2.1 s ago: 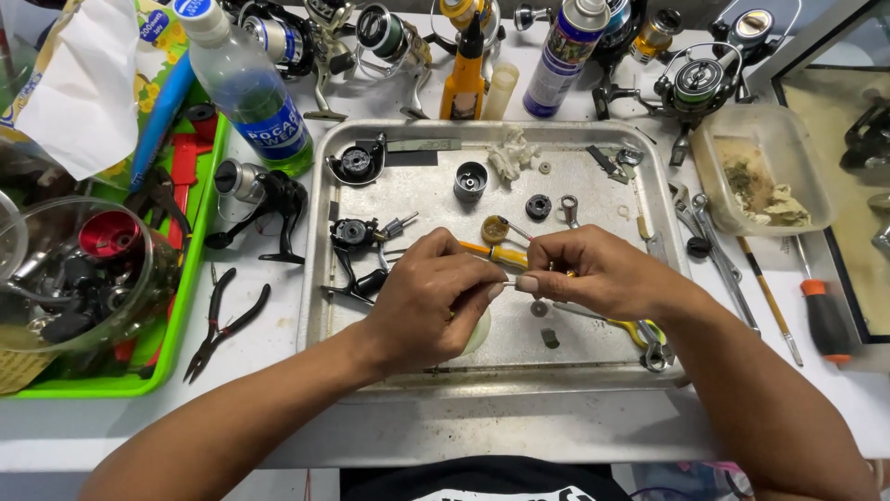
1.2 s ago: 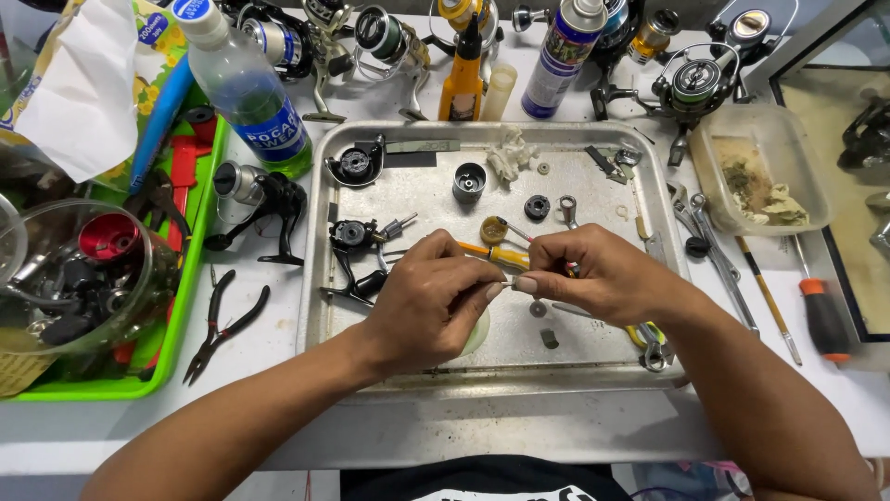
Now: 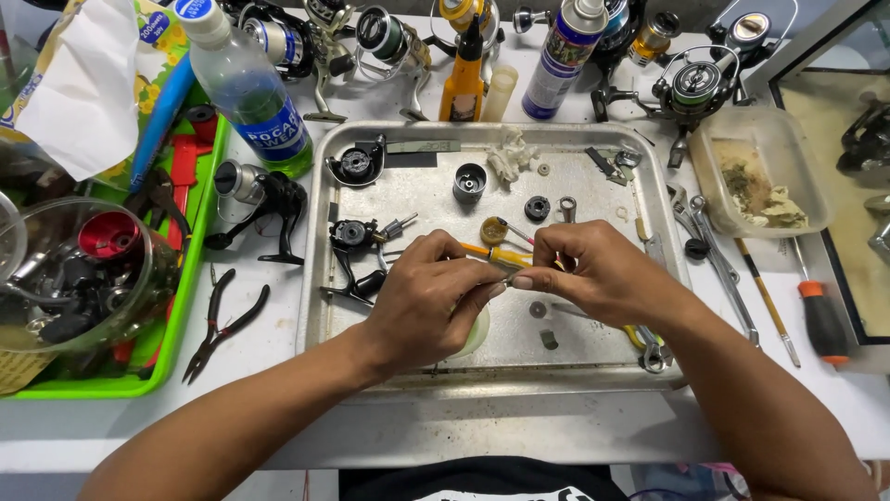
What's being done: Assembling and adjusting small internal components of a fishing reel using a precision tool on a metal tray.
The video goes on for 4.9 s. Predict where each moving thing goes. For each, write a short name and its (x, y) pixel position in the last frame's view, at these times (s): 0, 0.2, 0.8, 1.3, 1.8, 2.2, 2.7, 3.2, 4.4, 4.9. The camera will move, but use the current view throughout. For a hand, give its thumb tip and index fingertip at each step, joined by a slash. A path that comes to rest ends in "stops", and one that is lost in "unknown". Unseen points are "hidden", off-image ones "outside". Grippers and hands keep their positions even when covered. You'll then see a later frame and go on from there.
left hand: (499, 285)/(506, 282) (497, 280)/(504, 279) (497, 281)/(504, 280) (494, 277)/(500, 274) (490, 271)/(497, 273) (488, 269)/(496, 269) (488, 273)/(499, 273) (491, 276)/(499, 276) stops

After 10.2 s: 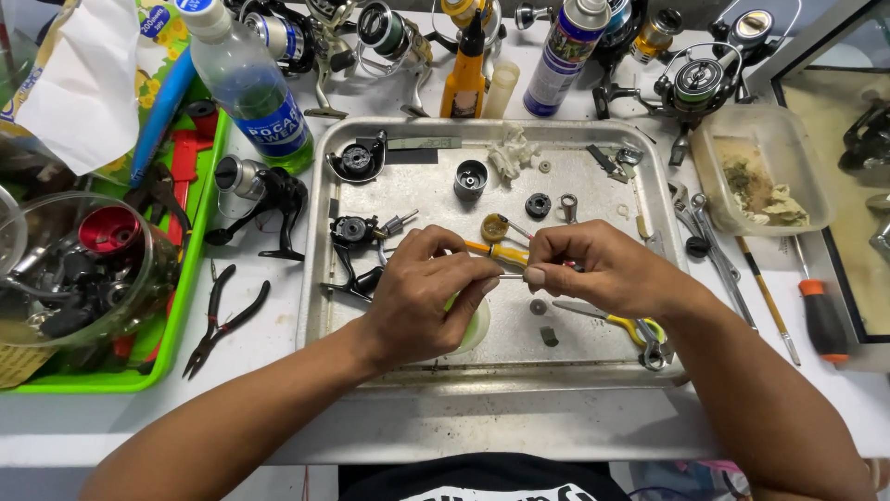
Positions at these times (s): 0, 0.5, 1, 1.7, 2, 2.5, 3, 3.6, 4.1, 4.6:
small folded sandpaper piece: hidden hidden (531, 280) (534, 284) (532, 280) (575, 241) hidden hidden (534, 284) hidden
right hand: (528, 275)/(539, 294) (532, 278)/(542, 293) (531, 274)/(539, 289) (534, 274)/(545, 291) (533, 273)/(537, 290) (586, 247)/(569, 237) (525, 280)/(526, 287) (532, 278)/(539, 295) stops

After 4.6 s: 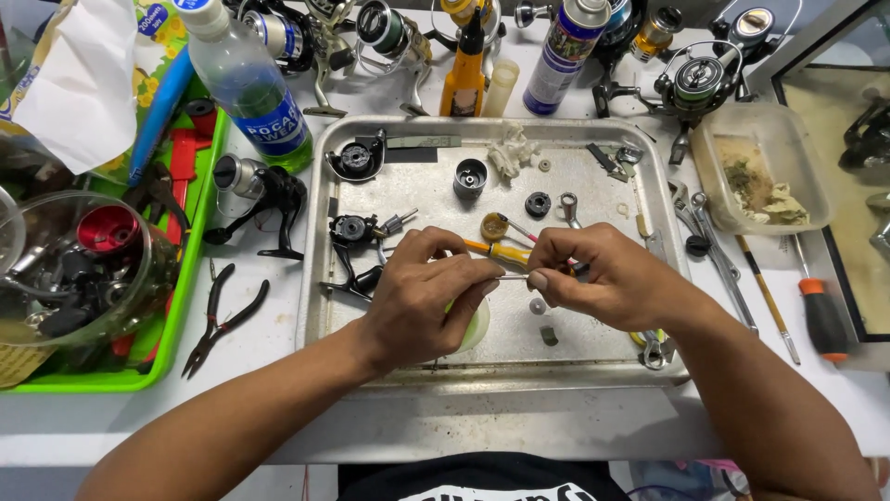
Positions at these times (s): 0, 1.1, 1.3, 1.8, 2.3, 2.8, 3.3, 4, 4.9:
thin metal reel shaft: (513, 277) (510, 276) (509, 268) (511, 242) (524, 281) (522, 288) (521, 289) (519, 297) (519, 298)
left hand: (489, 278)/(501, 277) (488, 277)/(501, 279) (485, 272)/(497, 268) (489, 273)/(499, 270) (518, 308)/(524, 305) (516, 313)/(521, 317) (521, 315)/(508, 318) (523, 325)/(509, 324) (518, 317)/(514, 321)
right hand: (533, 280)/(539, 295) (525, 276)/(529, 293) (531, 266)/(526, 281) (544, 257)/(537, 219) (522, 280)/(512, 274) (531, 272)/(517, 281) (535, 276)/(521, 279) (531, 289)/(527, 293) (522, 279)/(525, 290)

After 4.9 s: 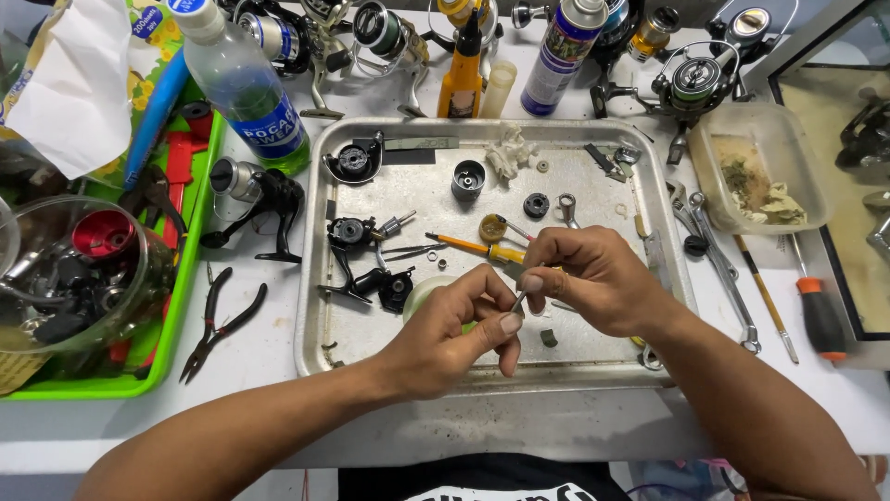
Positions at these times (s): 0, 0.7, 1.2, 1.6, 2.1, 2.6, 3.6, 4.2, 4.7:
thin metal reel shaft: (519, 299) (517, 298) (517, 296) (517, 296) (515, 296) (519, 285) (518, 275) (515, 265) (513, 281)
small folded sandpaper piece: (524, 278) (523, 279) (523, 276) (525, 275) (522, 278) (529, 271) (537, 257) (537, 251) (519, 260)
left hand: (518, 318)/(514, 323) (517, 319)/(516, 323) (513, 315)/(514, 319) (514, 313)/(513, 318) (513, 315)/(513, 319) (507, 311)/(513, 314) (503, 303)/(508, 310) (508, 298)/(512, 300) (509, 306)/(510, 308)
right hand: (521, 281)/(525, 291) (521, 281)/(520, 289) (523, 278)/(522, 288) (523, 273)/(520, 288) (522, 276)/(519, 284) (524, 275)/(513, 286) (547, 261)/(529, 255) (544, 255)/(529, 243) (525, 262)/(521, 252)

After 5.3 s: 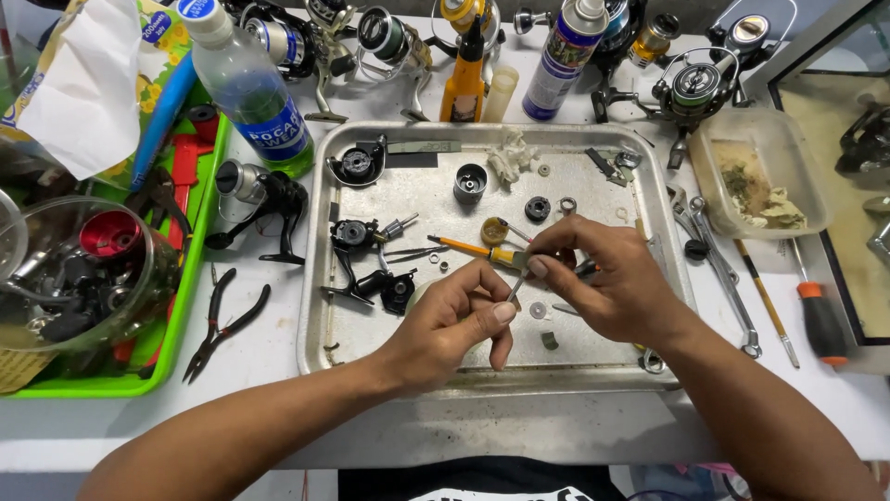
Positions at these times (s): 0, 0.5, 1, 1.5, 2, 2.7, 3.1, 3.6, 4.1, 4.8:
right hand: (533, 263)/(523, 252) (531, 272)/(529, 253) (524, 278)/(525, 255) (530, 275)/(526, 258) (531, 266)/(524, 257) (532, 265)/(521, 258) (529, 275)/(525, 255) (531, 275)/(528, 262) (537, 266)/(526, 261) (521, 279)/(521, 260)

